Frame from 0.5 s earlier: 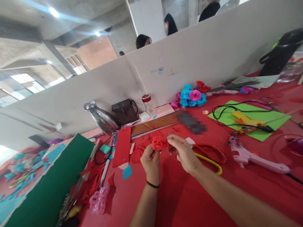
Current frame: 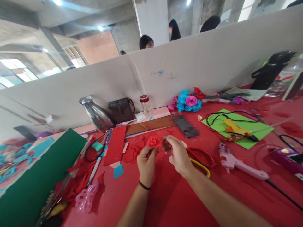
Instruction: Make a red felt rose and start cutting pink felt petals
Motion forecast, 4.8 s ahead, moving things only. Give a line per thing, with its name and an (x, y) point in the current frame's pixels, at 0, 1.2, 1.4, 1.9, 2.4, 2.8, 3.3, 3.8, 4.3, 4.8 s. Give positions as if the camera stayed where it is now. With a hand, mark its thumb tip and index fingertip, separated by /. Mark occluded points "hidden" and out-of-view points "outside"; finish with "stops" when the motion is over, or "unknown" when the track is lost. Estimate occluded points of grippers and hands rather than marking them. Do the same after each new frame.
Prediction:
red felt rose: (153, 143) (157, 141) (157, 141) (156, 140) (151, 139) (160, 147) (162, 148) stops
pink hot glue gun: (234, 163) (234, 163) (234, 163) (234, 163) (234, 163) (235, 161) (195, 163) (189, 161) stops
left hand: (156, 149)/(158, 150) (159, 148)/(157, 147) (158, 148)/(156, 147) (159, 149)/(156, 144) (156, 148)/(153, 144) (160, 153)/(157, 149) (162, 155)/(160, 153) stops
right hand: (166, 139)/(164, 143) (165, 140)/(161, 142) (164, 140)/(161, 142) (162, 143)/(159, 140) (186, 154)/(183, 148) (251, 172)/(241, 158) (194, 174)/(195, 168) (186, 171)/(190, 169) stops

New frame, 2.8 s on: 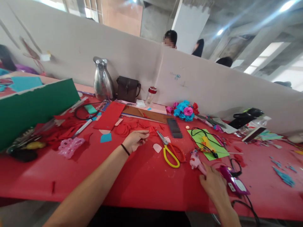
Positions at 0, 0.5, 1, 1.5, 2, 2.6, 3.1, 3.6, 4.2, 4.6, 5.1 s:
red felt rose: (152, 132) (153, 133) (154, 134) (154, 134) (154, 135) (154, 132) (154, 133) (154, 133) (154, 131) (155, 137) (161, 143)
pink hot glue gun: (198, 164) (175, 152) (171, 149) (170, 148) (170, 149) (170, 150) (170, 148) (171, 147) (187, 145) (198, 153) (191, 160)
left hand: (151, 136)/(149, 132) (151, 139)/(150, 136) (150, 139)/(151, 137) (150, 138)/(151, 137) (150, 138)/(151, 136) (150, 137)/(150, 135) (150, 138)/(150, 135) (151, 137)/(151, 136) (150, 138)/(149, 135) (155, 139)/(154, 139) (154, 137)/(160, 140)
right hand: (205, 174)/(202, 164) (172, 158)/(173, 156) (167, 154)/(168, 156) (167, 153)/(169, 154) (167, 154)/(170, 156) (166, 155)/(169, 157) (166, 152)/(170, 155) (166, 151)/(170, 153) (181, 149)/(183, 150) (192, 158)/(192, 165) (185, 165)/(185, 166)

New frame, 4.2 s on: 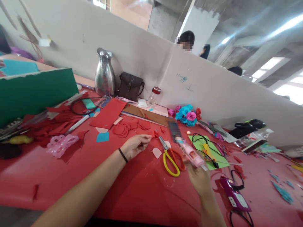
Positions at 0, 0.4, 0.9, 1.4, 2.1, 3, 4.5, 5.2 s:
red felt rose: (156, 135) (157, 143) (163, 150) stops
pink hot glue gun: (191, 154) (203, 165) (197, 174) (181, 169) (183, 169) (182, 165) (177, 170) (178, 169)
left hand: (151, 142)/(150, 139) (158, 145)/(156, 144) (156, 142)/(162, 146) (156, 144)/(161, 147) (156, 144)/(162, 147) (159, 148)/(160, 148) (159, 147)/(159, 147) (157, 146)/(159, 148)
right hand: (184, 158)/(186, 159) (196, 169)/(195, 177) (189, 178)/(188, 179) (178, 173)/(180, 176) (178, 173)/(181, 175) (177, 170)/(182, 171) (174, 174)/(179, 175) (174, 174)/(180, 175)

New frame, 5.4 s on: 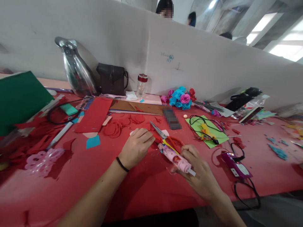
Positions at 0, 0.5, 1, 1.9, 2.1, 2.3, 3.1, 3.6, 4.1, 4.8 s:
red felt rose: (156, 140) (155, 140) (155, 140) (138, 129) (136, 128) (139, 131) (148, 130) (148, 129) (148, 132) (148, 132)
pink hot glue gun: (176, 158) (175, 159) (174, 159) (189, 147) (191, 148) (194, 149) stops
left hand: (150, 139)/(154, 140) (150, 139)/(154, 141) (150, 139)/(154, 141) (142, 138)/(141, 131) (142, 138)/(140, 132) (143, 138)/(143, 129) (147, 133)/(146, 129) (147, 134)/(146, 128) (150, 137)/(148, 131) (151, 137)/(149, 131)
right hand: (173, 164)/(180, 165) (174, 164)/(180, 166) (172, 165)/(179, 166) (192, 147)/(191, 147) (177, 135)/(172, 133) (157, 124)/(147, 127) (168, 125)/(162, 127) (156, 133)/(158, 128) stops

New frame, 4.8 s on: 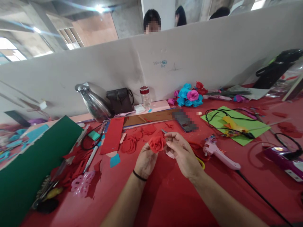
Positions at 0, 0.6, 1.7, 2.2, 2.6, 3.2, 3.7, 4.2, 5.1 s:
red felt rose: (157, 144) (158, 144) (155, 143) (156, 144) (156, 140) (156, 141) (156, 138) (156, 137) (160, 134)
left hand: (161, 147)/(159, 141) (163, 148)/(161, 141) (160, 148)/(156, 142) (162, 149)/(159, 142) (160, 148)/(157, 142) (161, 146)/(159, 143) (161, 146)/(159, 145) (157, 141)/(158, 143) (155, 144)/(158, 142)
right hand: (166, 143)/(166, 137) (164, 145)/(167, 137) (162, 146)/(165, 150) (171, 138)/(170, 138) (170, 140)/(171, 138) (167, 141)/(165, 141) (171, 137)/(169, 138) (168, 141)/(168, 139) (224, 160)/(220, 149)

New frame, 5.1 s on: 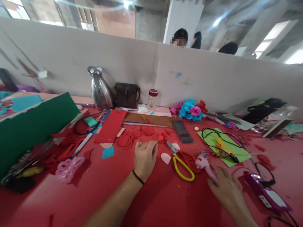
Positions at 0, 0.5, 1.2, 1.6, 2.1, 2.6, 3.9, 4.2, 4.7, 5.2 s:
pink hot glue gun: (205, 166) (213, 159) (178, 155) (178, 157) (177, 158) (179, 157) (198, 156) (202, 158) (188, 158) (182, 157)
right hand: (211, 176)/(209, 165) (203, 167)/(201, 164) (173, 161)/(172, 158) (173, 162)/(173, 160) (172, 163)/(174, 163) (174, 162)/(174, 162) (223, 168)/(182, 160) (233, 166)/(186, 159) (190, 166)/(181, 171) (181, 166)/(177, 170)

